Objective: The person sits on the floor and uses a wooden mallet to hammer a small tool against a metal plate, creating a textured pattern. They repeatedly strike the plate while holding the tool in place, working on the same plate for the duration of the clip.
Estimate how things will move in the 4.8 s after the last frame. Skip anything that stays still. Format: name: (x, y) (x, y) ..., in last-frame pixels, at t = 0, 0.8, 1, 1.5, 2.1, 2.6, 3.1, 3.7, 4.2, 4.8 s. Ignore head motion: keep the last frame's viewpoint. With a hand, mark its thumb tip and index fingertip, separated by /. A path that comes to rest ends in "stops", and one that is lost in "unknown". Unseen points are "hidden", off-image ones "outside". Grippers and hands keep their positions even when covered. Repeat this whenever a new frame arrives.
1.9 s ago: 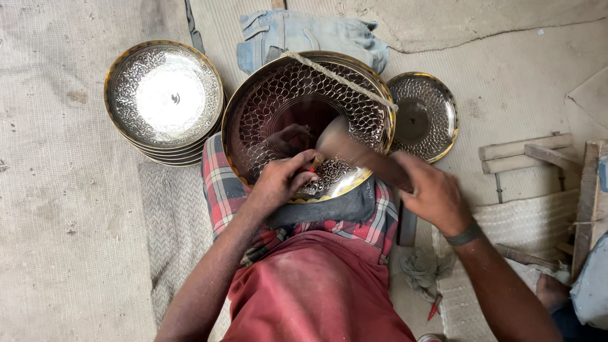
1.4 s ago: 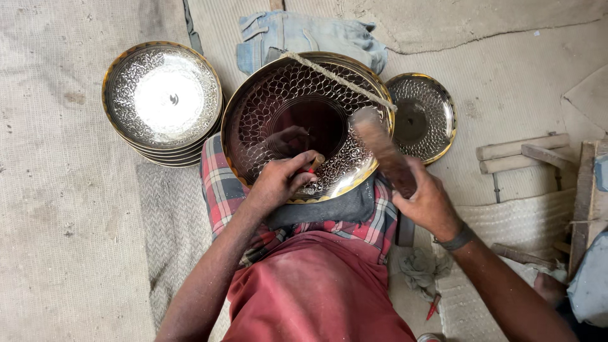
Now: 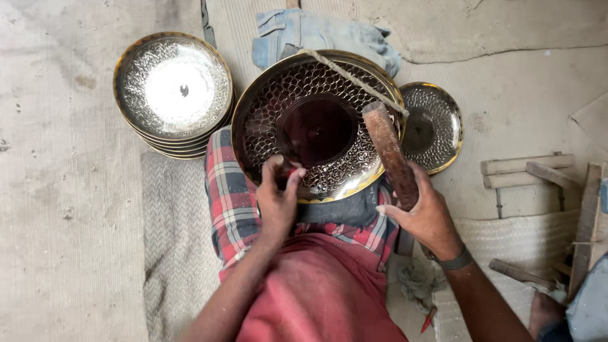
wooden mallet stick: (391, 160) (355, 151) (374, 159) (371, 163) (382, 169) (371, 155) (363, 151) (384, 168) (370, 162) (366, 164)
small chisel with red band: (287, 169) (290, 169) (290, 172) hidden hidden (297, 175) (299, 171) (301, 172) (302, 172) (290, 175)
left hand: (301, 164)/(287, 154) (303, 169)/(291, 157) (301, 169)/(295, 158) (305, 171)/(298, 165) (307, 172)/(298, 165) (311, 170)/(301, 159) (310, 171)/(300, 158) (310, 171)/(306, 164) (310, 174)/(303, 159) (306, 169)/(292, 159)
right hand: (381, 208)/(404, 162) (400, 172)/(371, 133) (397, 167)/(369, 138) (404, 168)/(375, 141) (404, 164)/(379, 142) (397, 183)/(386, 137) (398, 171)/(373, 130) (403, 172)/(379, 144) (411, 177)/(384, 148) (397, 183)/(381, 143)

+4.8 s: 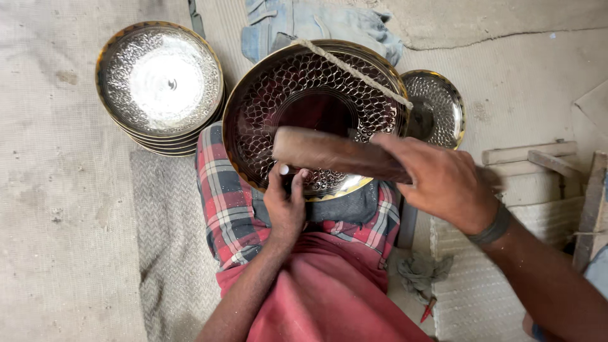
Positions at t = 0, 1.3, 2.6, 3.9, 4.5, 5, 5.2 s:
wooden mallet stick: (366, 160) (381, 170) (380, 154) (386, 168) (386, 168) (403, 164) (401, 168)
small chisel with red band: (286, 172) hidden (312, 163) (308, 163) (327, 161) stops
left hand: (302, 165)/(288, 155) (305, 167)/(299, 155) (321, 170)/(316, 152) (321, 170)/(315, 151) (329, 175)/(330, 143) (326, 176)/(329, 148) (325, 177)/(329, 148)
right hand: (398, 178)/(381, 137) (413, 174)/(384, 148) (414, 180)/(405, 138) (410, 192)/(405, 147) (404, 196)/(405, 169) (412, 200)/(419, 158) (411, 204)/(415, 161)

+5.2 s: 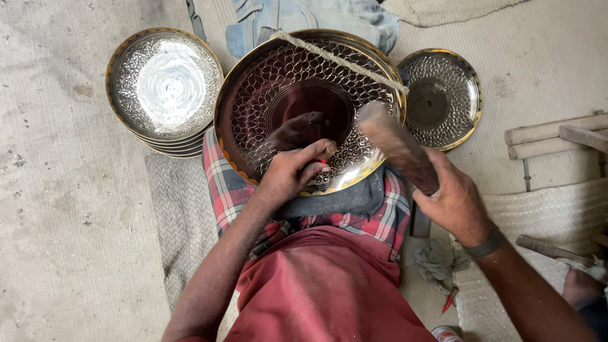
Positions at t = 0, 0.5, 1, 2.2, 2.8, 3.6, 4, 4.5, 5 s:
wooden mallet stick: (407, 155) (410, 158) (430, 154) (403, 186) (404, 181) (388, 201) (426, 196) (421, 192) (395, 198)
small chisel with red band: (327, 155) (328, 155) (336, 159) (336, 163) (336, 164) (340, 176) stops
left hand: (327, 169)/(328, 139) (328, 170)/(329, 139) (333, 173)/(343, 145) (331, 175)/(345, 149) (329, 175)/(345, 150) (330, 183)/(356, 165) (321, 177)/(347, 163) stops
right hand: (420, 192)/(422, 147) (425, 188)/(429, 143) (413, 201)/(424, 163) (411, 207)/(426, 172) (409, 207)/(425, 174) (394, 222)/(408, 196) (402, 215)/(419, 198) (401, 223)/(419, 198) (398, 225)/(416, 196)

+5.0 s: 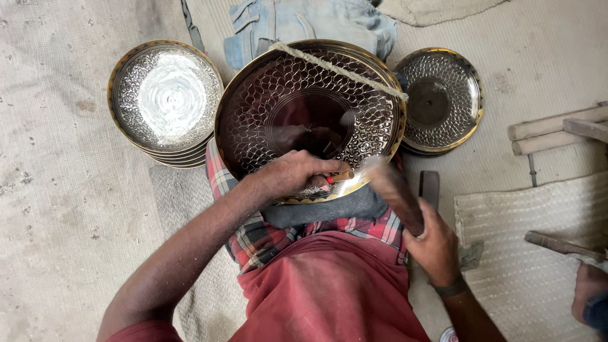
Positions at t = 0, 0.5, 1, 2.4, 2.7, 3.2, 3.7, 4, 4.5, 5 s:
wooden mallet stick: (399, 199) (394, 205) (404, 138) (374, 140) (415, 103) (427, 115) (402, 155) (379, 148) (406, 185) (334, 124)
small chisel with red band: (340, 177) (340, 178) (291, 135) (305, 151) (306, 151) (307, 152) (308, 154) (307, 152) (295, 153) (289, 163)
left hand: (326, 181)/(349, 165) (325, 181)/(353, 166) (293, 152)/(290, 125) (313, 165)/(305, 142) (311, 163)/(305, 142) (311, 162)/(306, 140) (311, 164)/(306, 140) (311, 164)/(307, 141) (309, 165)/(292, 141) (298, 171)/(283, 152)
right hand: (404, 227)/(420, 197) (404, 229)/(419, 201) (380, 182)/(408, 149) (402, 172)/(393, 122) (402, 156)/(407, 116) (406, 162)/(417, 120) (427, 170)/(409, 132) (410, 183)/(410, 136) (398, 216)/(415, 185) (379, 161)/(380, 122)

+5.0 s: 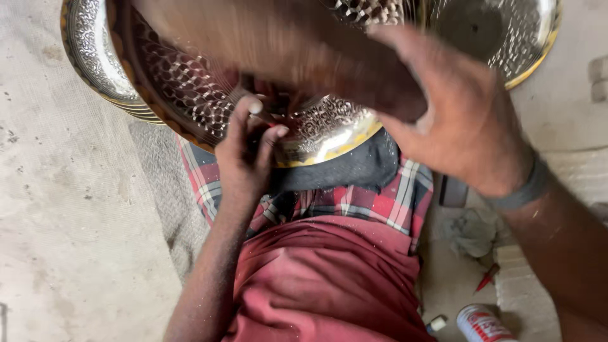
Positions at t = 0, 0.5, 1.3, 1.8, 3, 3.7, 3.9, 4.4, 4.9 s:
wooden mallet stick: (313, 52) (292, 74) (315, 78) (353, 107) hidden (371, 96) (386, 108) (364, 108) (351, 98)
small chisel with red band: (264, 116) (253, 118) (246, 118) (256, 131) (245, 118) (253, 120) (255, 126) (255, 125) (234, 118)
left hand: (279, 128)/(254, 101) (267, 130)/(239, 105) (262, 132)/(237, 102) (259, 132)/(235, 99) (260, 136)/(237, 105) (265, 135)/(243, 103) (264, 136)/(241, 104) (264, 137)/(246, 106) (256, 129)/(232, 101)
right hand: (385, 111)/(386, 45) (368, 102)/(346, 60) (382, 112)/(359, 57) (398, 110)/(360, 74) unknown

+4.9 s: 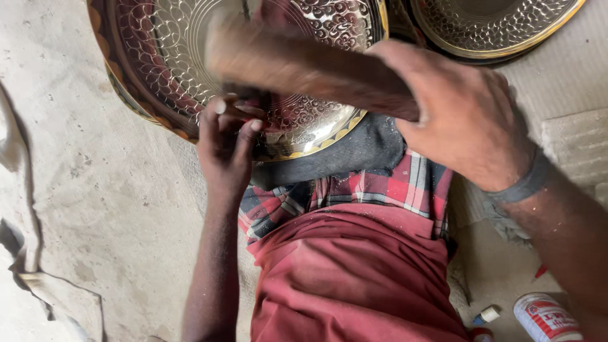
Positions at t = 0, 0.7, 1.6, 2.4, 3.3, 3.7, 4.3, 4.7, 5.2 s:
wooden mallet stick: (342, 74) (519, 85) (452, 65) (470, 66) (548, 82) (531, 35) (519, 68) (556, 48) (573, 79)
small chisel with red band: (237, 114) (303, 88) (326, 74) (342, 71) (325, 73) (322, 77) (326, 79) stops
left hand: (260, 122)/(233, 98) (311, 108)/(305, 68) (321, 96)/(332, 49) (330, 89)/(349, 42) (320, 98)/(325, 48) (319, 101)/(324, 51) (318, 99)/(327, 52) stops
right hand: (391, 105)/(376, 49) (437, 129)/(471, 60) (486, 117)/(497, 67) (476, 120)/(492, 69) (477, 110)/(507, 59) (471, 109)/(496, 52) (471, 115)/(505, 60) (459, 117)/(491, 68) (465, 115)/(498, 81)

